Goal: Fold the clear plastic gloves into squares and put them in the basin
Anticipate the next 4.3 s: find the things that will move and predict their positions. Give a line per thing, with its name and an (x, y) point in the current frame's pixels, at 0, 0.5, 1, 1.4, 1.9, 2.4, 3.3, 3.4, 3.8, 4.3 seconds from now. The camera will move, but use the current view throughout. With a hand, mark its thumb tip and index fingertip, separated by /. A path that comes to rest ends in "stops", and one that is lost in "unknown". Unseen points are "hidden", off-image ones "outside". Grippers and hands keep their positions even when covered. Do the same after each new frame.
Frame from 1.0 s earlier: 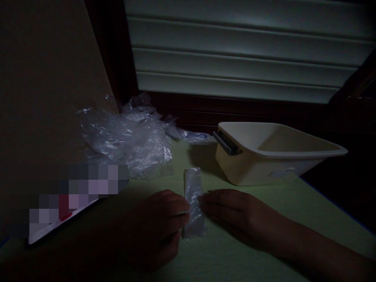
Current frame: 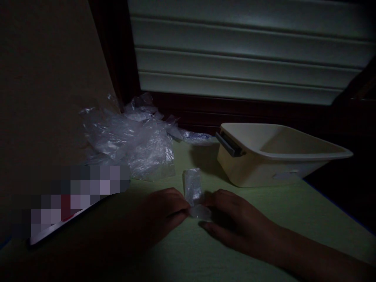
folded clear plastic glove: (195, 196) (194, 198) (193, 199) (188, 194) (187, 196) (191, 199) (191, 200) (191, 198) (193, 195) (194, 200)
left hand: (186, 210)/(190, 216) (183, 208)/(184, 212) (183, 211)/(180, 211) (182, 203)/(184, 202) (180, 205)/(187, 195) (181, 209)/(190, 205) (182, 205)/(189, 207) (180, 203)/(189, 206) (179, 202)/(188, 202) (180, 204)/(184, 206)
right hand: (206, 226)/(197, 211) (202, 210)/(203, 212) (200, 207)/(205, 202) (194, 199)/(199, 192) (195, 208)/(194, 203) (201, 208)/(194, 207) (204, 213)/(196, 212) (204, 213)/(196, 213) (205, 202)/(195, 207) (200, 216)/(190, 198)

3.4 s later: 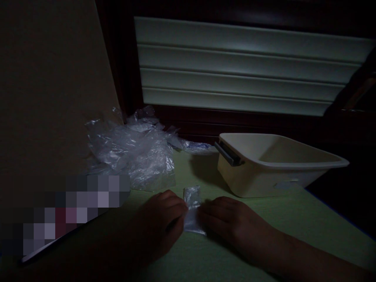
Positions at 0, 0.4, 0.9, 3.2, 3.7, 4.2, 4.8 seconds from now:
folded clear plastic glove: (192, 210) (194, 206) (196, 212) (200, 217) (197, 210) (195, 205) (276, 127)
left hand: (181, 215)/(190, 219) (180, 214)/(189, 214) (182, 216)/(186, 219) (191, 220)/(191, 212) unknown
right hand: (206, 226)/(198, 226) (207, 214)/(197, 220) (202, 229)/(192, 209) (202, 216)/(203, 218) (203, 206)/(203, 205) (203, 198)/(203, 206) (288, 119)/(282, 130)

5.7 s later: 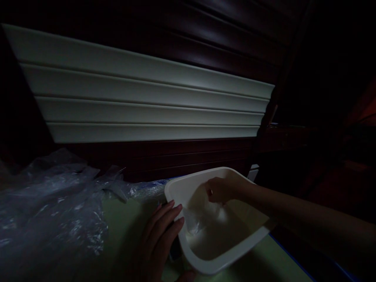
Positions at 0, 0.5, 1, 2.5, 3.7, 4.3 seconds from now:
folded clear plastic glove: (210, 205) (191, 202) (189, 213) (189, 218) hidden hidden
left hand: (190, 265)/(187, 222) (186, 259)/(187, 222) (185, 259)/(187, 221) (183, 258)/(189, 222) (154, 265)/(159, 225) outside
right hand: (207, 205)/(208, 200) (193, 208)/(197, 206) (186, 216)/(188, 216) (190, 208)/(188, 218) (172, 202)/(174, 203) (106, 269)/(112, 261)

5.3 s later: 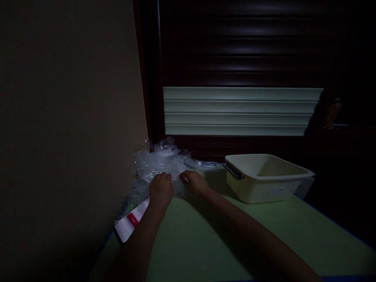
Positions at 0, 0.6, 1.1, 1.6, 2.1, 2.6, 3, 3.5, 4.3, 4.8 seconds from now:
clear plastic glove: (176, 182) (217, 193) (214, 215) (189, 198) (196, 202) (207, 198) (213, 199) (216, 208) (203, 187) (208, 189)
left hand: (169, 181)/(171, 180) (192, 182)/(194, 183) (204, 192)/(203, 193) (180, 179)/(181, 183) (179, 178)/(180, 179) (182, 179)/(180, 178) (180, 179)/(177, 169) (210, 199)/(210, 197) (187, 178)/(190, 183) (197, 177)/(194, 181)
right hand: (179, 182)/(178, 176) (220, 178)/(218, 186) (212, 188)/(214, 203) (223, 196)/(222, 184) (213, 196)/(212, 193) (226, 179)/(230, 183) (227, 175)/(230, 186) (224, 209)/(224, 209) (218, 188)/(217, 177) (234, 175)/(235, 176)

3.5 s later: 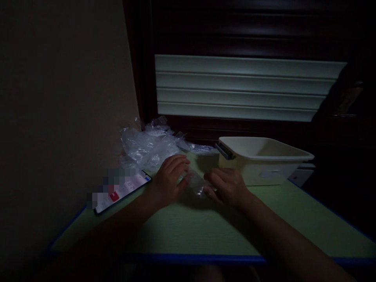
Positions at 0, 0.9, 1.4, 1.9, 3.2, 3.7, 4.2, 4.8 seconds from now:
clear plastic glove: (196, 185) (185, 163) (190, 165) (197, 189) (199, 209) (199, 206) (195, 205) (197, 203)
left hand: (190, 175)/(191, 174) (168, 152)/(172, 159) (179, 152)/(177, 157) (178, 168)/(177, 165) (191, 195)/(186, 178) unknown
right hand: (203, 185)/(205, 186) (200, 164)/(203, 155) (220, 151)/(221, 152) (212, 158)/(211, 158) (212, 198)/(210, 182) (232, 202)/(228, 184) (198, 211)/(198, 191) (198, 190)/(198, 169)

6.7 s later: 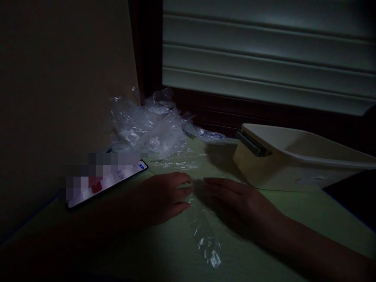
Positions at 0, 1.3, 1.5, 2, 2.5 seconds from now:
clear plastic glove: (195, 201) (209, 197) (211, 198) stops
right hand: (213, 198)/(200, 186) (224, 221)/(213, 231) (227, 223)/(219, 237) (225, 231)/(214, 221) (223, 214)/(216, 207)

